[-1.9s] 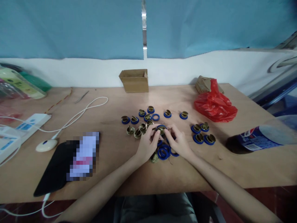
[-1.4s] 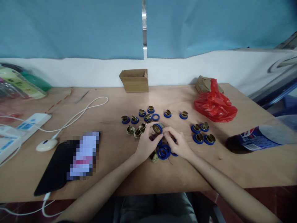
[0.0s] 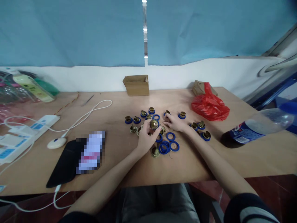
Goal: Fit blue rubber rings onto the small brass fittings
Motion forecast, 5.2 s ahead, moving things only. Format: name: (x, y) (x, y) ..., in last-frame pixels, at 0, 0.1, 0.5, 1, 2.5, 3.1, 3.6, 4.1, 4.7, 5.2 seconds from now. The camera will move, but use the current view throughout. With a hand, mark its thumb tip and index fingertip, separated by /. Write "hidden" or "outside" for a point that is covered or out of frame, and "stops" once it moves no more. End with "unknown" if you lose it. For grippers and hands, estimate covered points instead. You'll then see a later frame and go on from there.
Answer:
brass fitting with blue rubber ring: (154, 125) (154, 125) (157, 127) (160, 130) (161, 131) (161, 132) stops
left hand: (160, 127)/(155, 122) (160, 127)/(155, 122) (163, 130)/(158, 125) (164, 135)/(161, 127) (165, 137)/(161, 127) (165, 137)/(162, 127) stops
right hand: (164, 122)/(164, 120) (164, 123)/(165, 119) (165, 122)/(168, 121) (166, 121)/(170, 123) (164, 123)/(170, 123) (165, 122)/(170, 124) (165, 123)/(170, 126) (164, 126)/(169, 125) (165, 128)/(167, 126) (165, 127)/(166, 127)

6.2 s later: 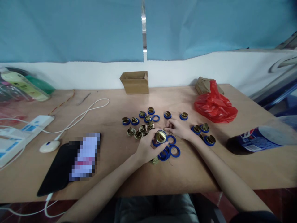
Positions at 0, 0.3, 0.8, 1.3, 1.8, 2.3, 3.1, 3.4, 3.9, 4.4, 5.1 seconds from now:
brass fitting with blue rubber ring: (161, 137) (156, 133) (156, 132) (157, 133) (158, 133) (158, 133) (158, 134) (158, 134) (160, 135) stops
left hand: (165, 143)/(162, 131) (161, 137)/(158, 127) (161, 136)/(157, 127) (162, 137)/(158, 127) (162, 138)/(159, 128) (163, 139)/(159, 128) (163, 139)/(159, 128) (162, 139)/(160, 128) (164, 140)/(161, 130) stops

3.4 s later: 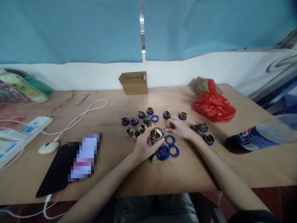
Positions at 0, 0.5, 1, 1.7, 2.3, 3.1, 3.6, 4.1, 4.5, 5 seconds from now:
brass fitting with blue rubber ring: (157, 134) (159, 135) (159, 136) (159, 136) (162, 138) stops
left hand: (162, 139)/(158, 128) (163, 140)/(160, 130) (163, 141)/(161, 130) (163, 142)/(160, 130) (166, 144)/(164, 133) stops

